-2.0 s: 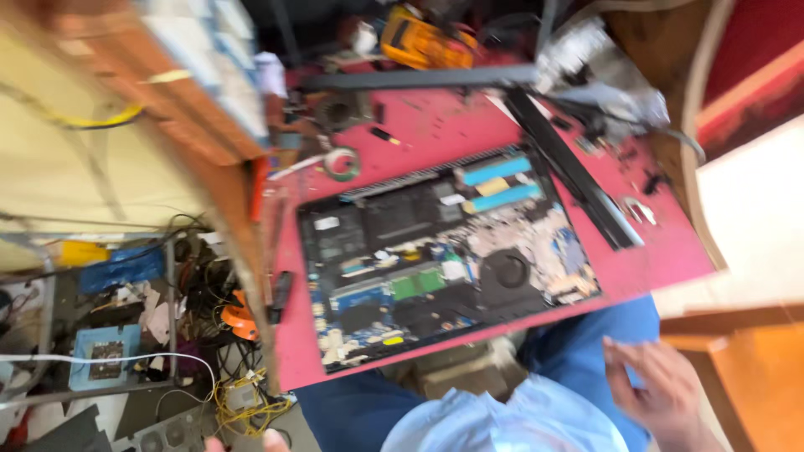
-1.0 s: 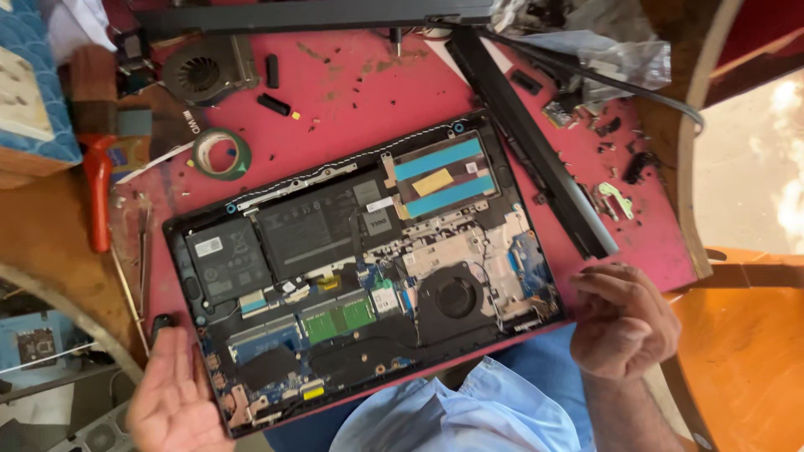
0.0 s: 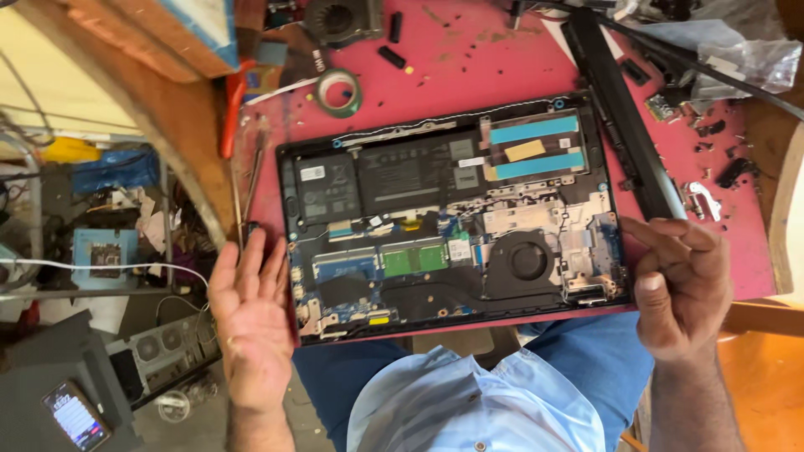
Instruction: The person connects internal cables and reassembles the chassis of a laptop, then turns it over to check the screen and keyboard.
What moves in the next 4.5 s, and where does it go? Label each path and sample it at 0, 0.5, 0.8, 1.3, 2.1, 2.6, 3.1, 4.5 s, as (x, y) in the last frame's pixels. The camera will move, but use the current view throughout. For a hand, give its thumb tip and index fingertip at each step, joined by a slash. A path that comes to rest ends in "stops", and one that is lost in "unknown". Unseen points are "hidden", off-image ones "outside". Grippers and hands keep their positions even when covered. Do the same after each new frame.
left hand: (241, 351)/(228, 243) (242, 340)/(235, 241) (244, 334)/(240, 241) (247, 324)/(242, 237) (272, 343)/(324, 285) (335, 342)/(362, 277) (339, 341)/(360, 271) (301, 344)/(339, 285)
right hand: (650, 269)/(670, 227) (653, 255)/(644, 228) (649, 244)/(633, 227) (652, 241)/(635, 225) (659, 249)/(641, 229) (649, 245)/(641, 234) (646, 234)/(637, 225) (643, 234)/(632, 223)

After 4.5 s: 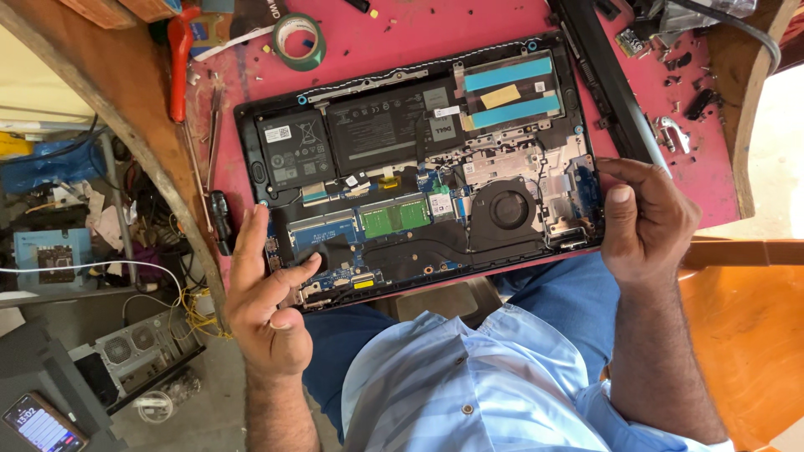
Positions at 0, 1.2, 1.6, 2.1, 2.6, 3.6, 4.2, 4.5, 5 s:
left hand: (283, 320)/(317, 259) (215, 313)/(259, 231) (210, 314)/(256, 238) (209, 312)/(255, 243) (199, 304)/(258, 236) (184, 318)/(251, 234) (181, 318)/(250, 237) (179, 316)/(252, 236) (186, 313)/(253, 234)
right hand: (619, 177)/(607, 169) (667, 176)/(638, 169) (660, 173)/(637, 166) (655, 174)/(632, 167) (565, 236)/(557, 229) (562, 243)/(548, 243) (549, 236)/(539, 226) (552, 225)/(543, 219) (552, 223)/(541, 215)

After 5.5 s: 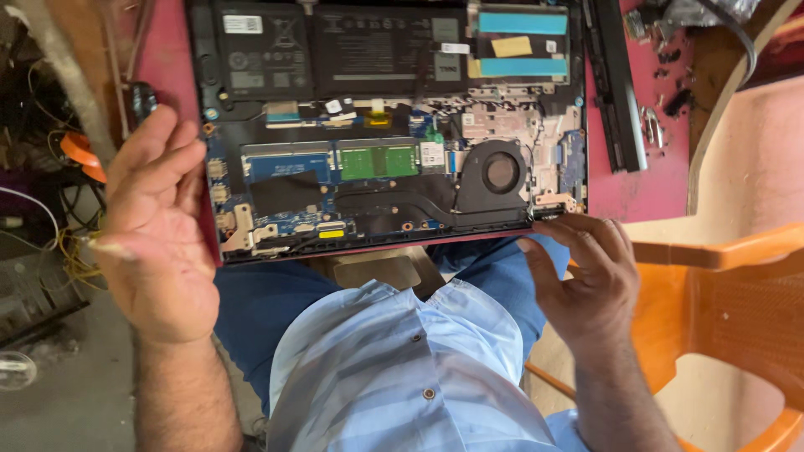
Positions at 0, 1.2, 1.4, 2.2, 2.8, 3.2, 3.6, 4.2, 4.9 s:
left hand: (101, 246)/(195, 159) (94, 246)/(195, 162) (87, 252)/(198, 156) (80, 266)/(201, 155) (84, 255)/(209, 155) (113, 249)/(203, 157) (247, 221)/(209, 160) unknown
right hand: (526, 238)/(542, 224) (514, 232)/(545, 214) (509, 227)/(543, 214) (529, 252)/(546, 220) (540, 280)/(550, 227) (555, 207)/(569, 188) (364, 108)/(345, 79) (360, 111)/(330, 79) (357, 99)/(360, 64)

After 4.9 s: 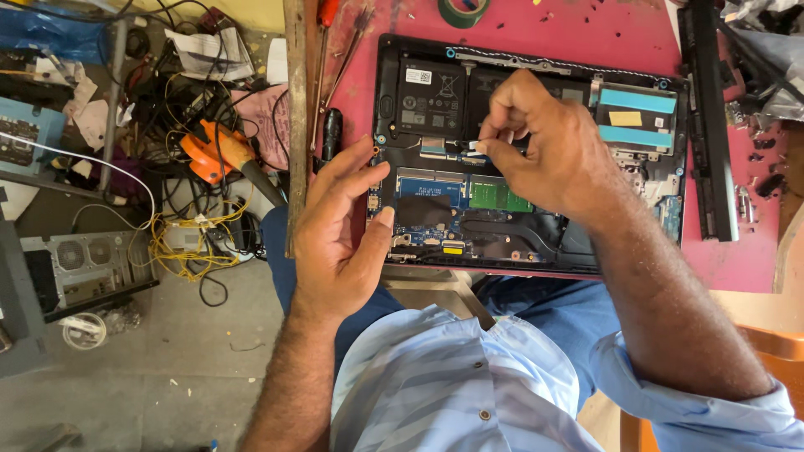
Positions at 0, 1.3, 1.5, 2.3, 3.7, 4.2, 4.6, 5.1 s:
left hand: (385, 215)/(385, 168) (443, 274)/(415, 163) (444, 269)/(415, 160) (441, 267)/(409, 162) (433, 257)/(394, 164) (433, 259)/(392, 166) stops
right hand: (489, 142)/(504, 116) (483, 141)/(500, 101) (485, 140)/(503, 104) (480, 143)/(507, 110) (475, 137)/(501, 115) (476, 140)/(505, 107) (472, 136)/(491, 106) (499, 158)/(466, 142)

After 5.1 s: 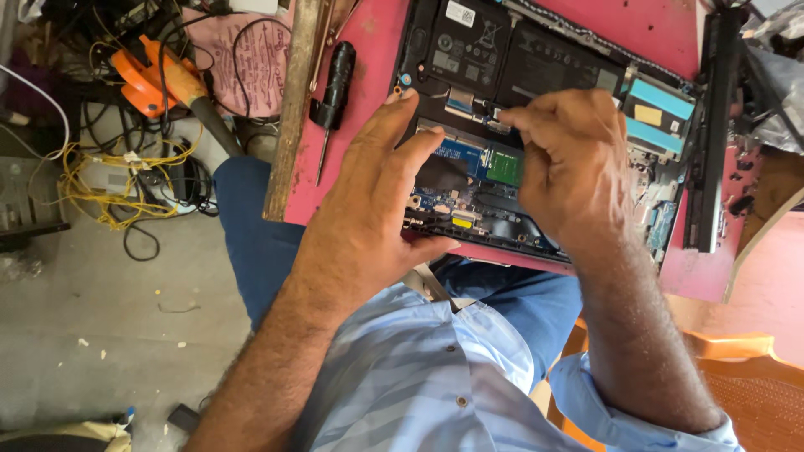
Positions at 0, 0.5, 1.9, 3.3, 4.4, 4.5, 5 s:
black laptop with exposed internals: (538, 129) (538, 129) (538, 129) (533, 181) (534, 144) (543, 134) (581, 102)
left hand: (449, 247)/(434, 133) (459, 249)/(443, 129) (443, 190)/(410, 130) (428, 110)/(443, 123) (392, 115)/(398, 109) (390, 122)/(399, 110) (445, 96)/(454, 37)
right hand: (536, 141)/(505, 118) (530, 161)/(496, 110) (707, 307)/(726, 281) (724, 275)/(681, 242) (736, 271)/(718, 248) (750, 271)/(737, 245) (755, 252)/(777, 230)

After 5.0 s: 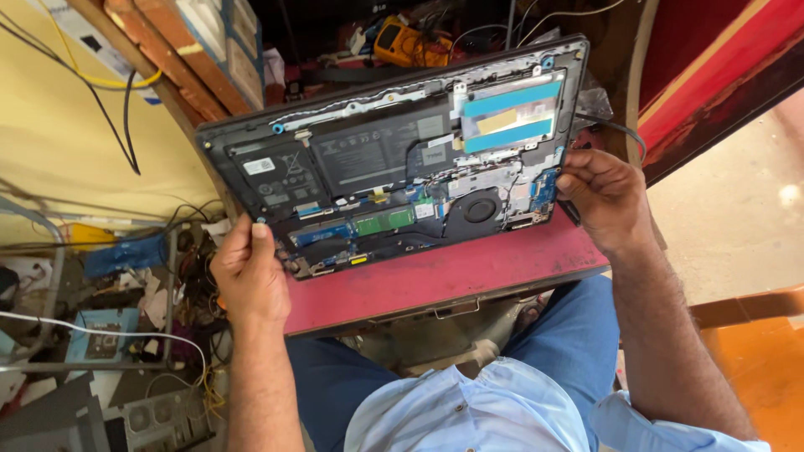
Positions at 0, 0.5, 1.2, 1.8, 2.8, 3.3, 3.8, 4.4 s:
black laptop with exposed internals: (396, 176) (427, 177) (427, 185) (412, 190) (407, 199) (413, 188) (428, 184) (425, 177)
left hand: (263, 223)/(264, 202) (270, 230)/(266, 206) (273, 235)/(270, 211) (276, 236)/(270, 211) (273, 245)/(212, 222) (423, 193)/(400, 109) (432, 190)/(412, 129) (424, 187)/(404, 130)
right hand: (560, 181)/(554, 162) (555, 181)/(553, 169) (571, 171)/(556, 165) (575, 155)/(553, 151) (573, 168)/(550, 159) (570, 171)/(554, 154) (439, 219)/(569, 172) (555, 189)/(647, 152)

